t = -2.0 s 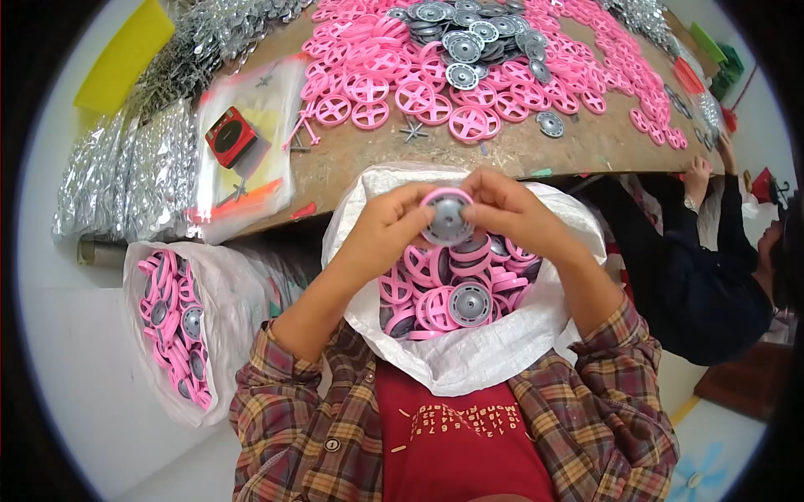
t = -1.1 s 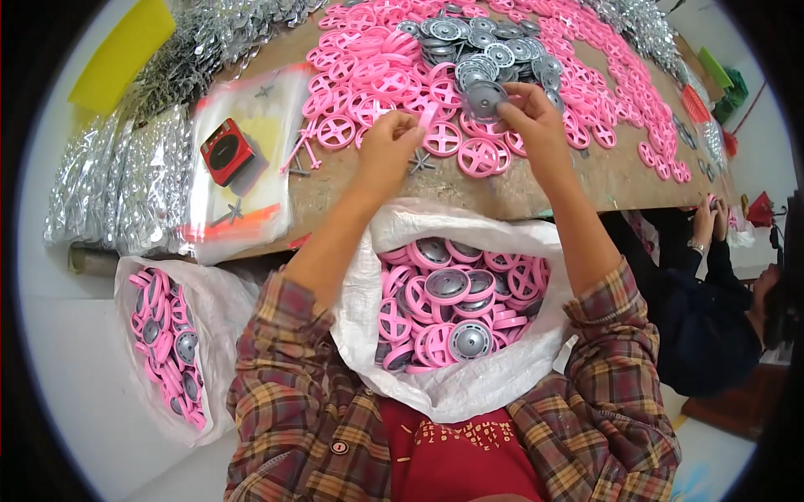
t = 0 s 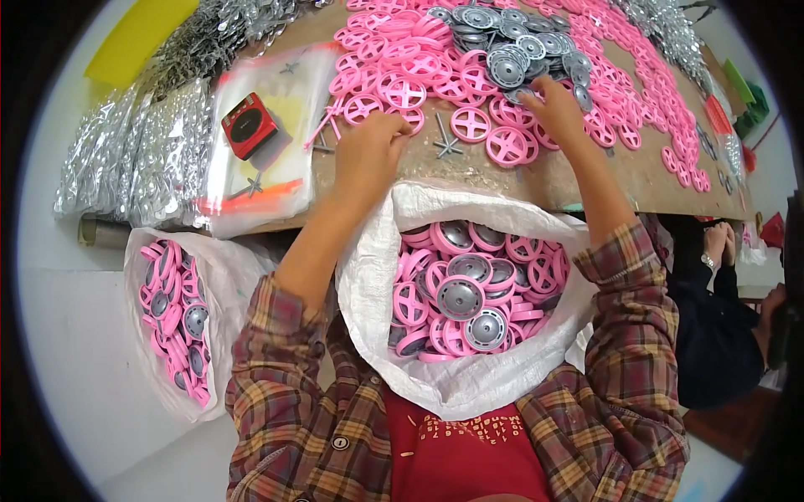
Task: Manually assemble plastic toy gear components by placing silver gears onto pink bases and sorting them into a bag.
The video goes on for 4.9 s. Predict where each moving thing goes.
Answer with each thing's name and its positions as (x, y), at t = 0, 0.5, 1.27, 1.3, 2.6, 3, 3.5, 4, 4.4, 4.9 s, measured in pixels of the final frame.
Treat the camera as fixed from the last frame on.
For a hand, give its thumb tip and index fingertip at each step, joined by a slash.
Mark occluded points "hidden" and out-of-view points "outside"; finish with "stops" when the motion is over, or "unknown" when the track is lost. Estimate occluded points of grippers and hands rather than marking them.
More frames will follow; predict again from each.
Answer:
pink plastic wheel: (406, 120) (424, 121) (461, 245) (458, 255) (469, 321) stops
silver hubcap disc: (525, 95) (505, 91) (461, 244) (456, 255) (469, 322) stops
pink plastic wheel: (470, 124) (470, 124) (470, 124) (470, 124) (454, 182) (424, 284) stops
silver hubcap disc: hidden hidden (487, 126) (487, 126) (454, 188) (422, 285) stops
pink plastic wheel: hidden hidden (401, 134) (401, 134) (401, 134) (401, 134) (387, 97) (393, 127) (444, 188) (477, 261)
silver hubcap disc: hidden hidden hidden hidden hidden (501, 67) (501, 61) (492, 68) (446, 194) (472, 261)
left hand: (413, 148)/(411, 135) (408, 131)/(406, 129) (438, 221)/(448, 199) (435, 231)/(446, 210) (436, 171)/(447, 158) (442, 214)/(449, 205) (385, 114)/(387, 104) (373, 129)/(383, 123) (426, 181)/(435, 169) (427, 217)/(429, 201)
right hand: (518, 97)/(530, 90) (526, 102)/(529, 82) (477, 231)/(465, 226) (479, 229)/(468, 224) (478, 167)/(463, 148) (494, 170)/(492, 170) (514, 80)/(496, 66) (501, 71)/(502, 53) (473, 174)/(459, 154) (496, 141)/(491, 136)

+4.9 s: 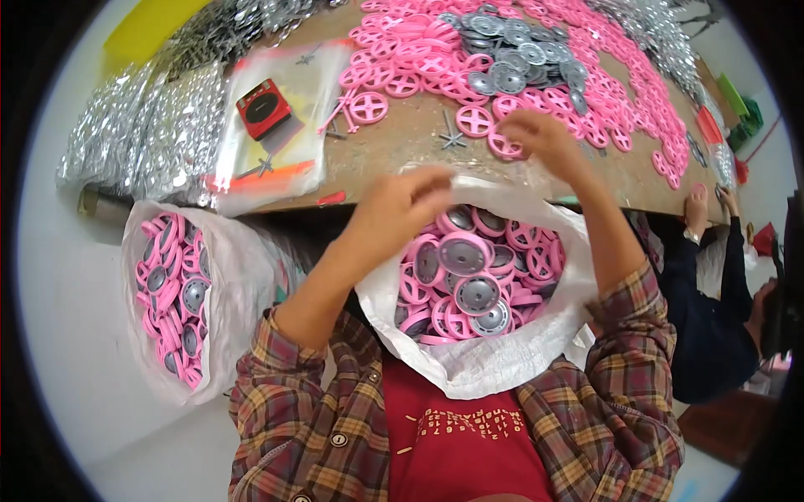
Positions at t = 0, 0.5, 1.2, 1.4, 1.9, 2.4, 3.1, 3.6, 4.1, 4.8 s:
pink plastic wheel: (368, 107) (368, 108) (453, 168) (458, 236) (426, 265) stops
silver hubcap disc: hidden (506, 77) (453, 171) (457, 241) (423, 268) stops
pink plastic wheel: hidden hidden (407, 86) (407, 86) (400, 82) (441, 96) (466, 285) stops
silver hubcap disc: hidden (481, 85) (481, 85) (481, 85) (484, 89) (452, 102) (466, 286) stops
pink plastic wheel: (475, 119) (475, 119) (475, 119) (475, 119) (475, 119) (475, 119) (475, 119) (471, 130) (462, 106) (459, 159)
silver hubcap disc: hidden hidden hidden hidden hidden hidden (503, 81) (500, 78) (478, 102) (493, 150)
left hand: (439, 194)/(441, 182) (372, 125)/(370, 109) (441, 165)/(446, 150) (447, 215)/(456, 197) (397, 99)/(396, 91) (421, 98)/(424, 97) (464, 226)/(472, 208) (459, 144)/(461, 136) (459, 105)/(473, 109) (455, 174)/(459, 161)
right hand: (503, 134)/(499, 130) (516, 84)/(517, 66) (474, 165)/(463, 156) (485, 201)/(478, 198) (486, 95)/(487, 71) (474, 98)/(471, 82) (496, 161)/(490, 157) (497, 95)/(500, 81) (489, 136)/(489, 115) (520, 145)/(515, 135)

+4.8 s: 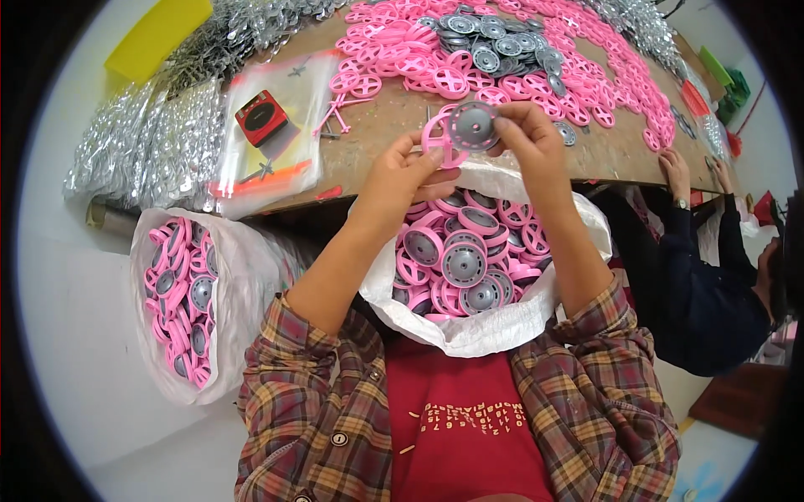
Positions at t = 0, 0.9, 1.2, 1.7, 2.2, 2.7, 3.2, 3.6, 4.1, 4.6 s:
pink plastic wheel: (443, 139) (456, 170) (460, 215) (465, 262) (465, 262) (465, 262) (465, 262) (465, 262) hidden hidden
silver hubcap disc: (472, 125) (456, 176) (461, 218) (465, 262) (465, 262) (465, 262) (465, 262) (465, 262) hidden hidden
pink plastic wheel: hidden (456, 115) (456, 115) (457, 119) (437, 112) (405, 121) (448, 155) (466, 177) (488, 242) (475, 274)
silver hubcap disc: hidden hidden hidden hidden hidden (486, 56) (452, 158) (467, 182) (487, 251) (476, 274)
left hand: (441, 153)/(445, 143) (440, 168)/(447, 154) (448, 204)/(457, 198) (455, 124)/(443, 110) (436, 118)/(427, 107) (398, 127)/(395, 119) (435, 154)/(448, 145) (457, 192)/(461, 162) (474, 240)/(487, 218) (493, 147)/(490, 112)
right hand: (498, 121)/(493, 112) (470, 168)/(464, 166) (481, 201)/(469, 195) (495, 61)/(498, 50) (492, 72)/(493, 66) (489, 61)/(484, 57) (490, 154)/(479, 130) (484, 174)/(475, 171) (507, 237)/(502, 235) (505, 60)/(509, 56)

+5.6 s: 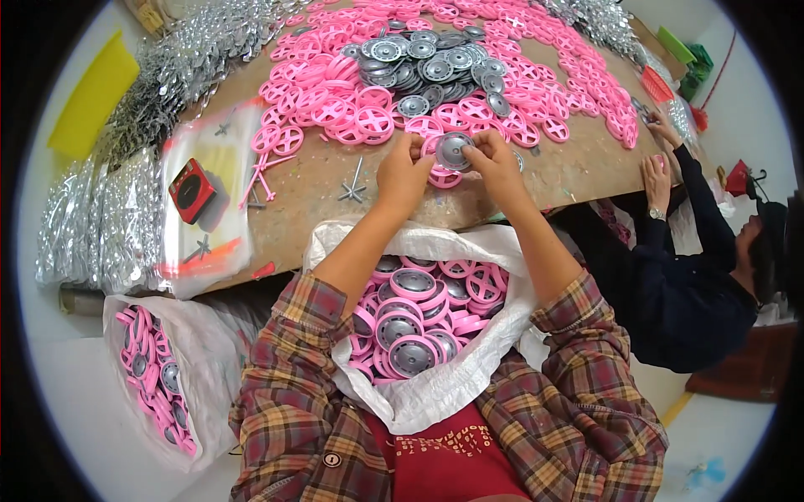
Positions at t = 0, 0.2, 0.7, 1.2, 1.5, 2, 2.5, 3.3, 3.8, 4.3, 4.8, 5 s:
pink plastic wheel: (440, 152) (435, 163) (415, 213) (419, 292) (458, 307) stops
silver hubcap disc: (455, 151) (439, 161) (416, 216) (420, 298) (460, 307) stops
pink plastic wheel: hidden hidden (424, 134) (424, 134) (424, 134) (419, 127) (420, 195) (398, 328) stops
silver hubcap disc: hidden hidden (497, 106) (497, 106) (497, 106) (483, 103) (420, 201) (398, 329) stops
pink plastic wheel: hidden hidden hidden hidden hidden hidden (368, 132) (374, 125) (381, 138) (408, 223) (424, 200) (416, 196)
silver hubcap disc: hidden hidden hidden hidden hidden (412, 106) (412, 106) (412, 106) (418, 105) (405, 168) (477, 193) (481, 198)
left hand: (435, 162)/(423, 148) (421, 162)/(417, 149) (395, 215)/(405, 200) (407, 316)/(422, 282) (417, 163)/(418, 150) (414, 139)/(411, 139) (402, 189)/(411, 183) (371, 132)/(372, 122) (371, 161)/(371, 151) (387, 209)/(384, 197) (413, 204)/(418, 196) (414, 209)/(413, 203)
right hand: (464, 149)/(468, 143) (454, 157)/(457, 150) (432, 214)/(427, 204) (435, 304)/(422, 276) (510, 108)/(514, 96) (498, 104)/(498, 91) (440, 189)/(432, 182) (434, 110)/(435, 99) (432, 94)/(434, 104) (417, 165)/(413, 161) (490, 190)/(489, 182) (491, 199)/(491, 189)

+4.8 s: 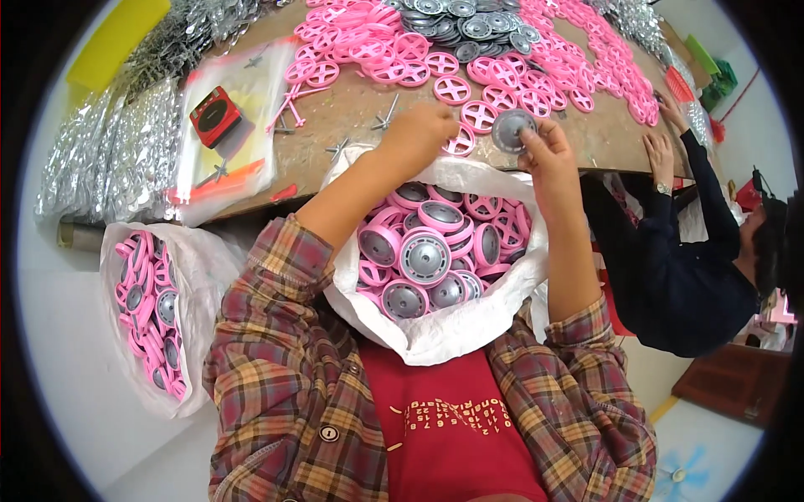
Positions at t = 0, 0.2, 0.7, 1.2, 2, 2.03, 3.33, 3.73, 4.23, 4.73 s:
pink plastic wheel: (457, 138) (448, 134) (456, 155) (441, 228) (439, 271) stops
silver hubcap disc: (514, 131) (515, 138) (457, 160) (442, 233) (439, 273) stops
silver hubcap disc: hidden hidden hidden hidden hidden hidden (466, 51) (468, 52) (484, 50) (537, 118)
left hand: (446, 141)/(450, 133) (445, 147)/(444, 141) (446, 150)/(451, 140) (440, 220)/(451, 212) (421, 149)/(421, 141) (419, 157)/(420, 148) (405, 217)/(403, 189) (410, 108)/(417, 96) (446, 105)/(452, 93) (443, 93)/(442, 70)
right hand: (526, 131)/(524, 125) (525, 141)/(524, 134) (484, 156)/(474, 128) (474, 204)/(461, 187) (459, 210)/(448, 201) (461, 227)/(448, 209) (498, 141)/(495, 128) (469, 48)/(475, 36) (491, 55)/(497, 46) (546, 129)/(544, 109)

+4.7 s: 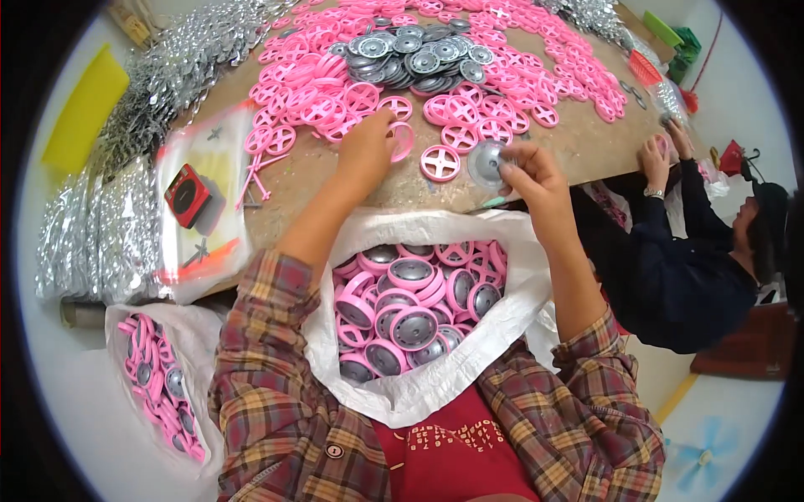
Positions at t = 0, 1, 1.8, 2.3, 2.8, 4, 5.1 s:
pink plastic wheel: (397, 141) (445, 232) (414, 327) (414, 327) (414, 327) hidden hidden
silver hubcap disc: (490, 164) (445, 237) (414, 329) (414, 329) (414, 329) hidden hidden
pink plastic wheel: hidden (360, 135) (368, 124) (363, 131) (404, 195) (422, 330) (422, 330)
silver hubcap disc: hidden (473, 81) (473, 68) (431, 82) (401, 202) (421, 332) (421, 332)
pink plastic wheel: hidden hidden hidden hidden (323, 150) (332, 141) (418, 282)
silver hubcap disc: hidden hidden hidden (383, 159) (383, 159) (390, 150) (418, 282)
left hand: (400, 142)/(396, 118) (430, 224)/(440, 216) (362, 141)/(364, 136) (346, 132)/(356, 130) (390, 190)/(400, 179) (339, 145)/(318, 131) (374, 208)/(374, 192)
right hand: (503, 169)/(500, 146) (457, 250)/(456, 209) (471, 80)/(479, 66) (459, 88)/(455, 69) (425, 188)/(417, 173) (400, 161)/(398, 143) (440, 167)/(437, 164)

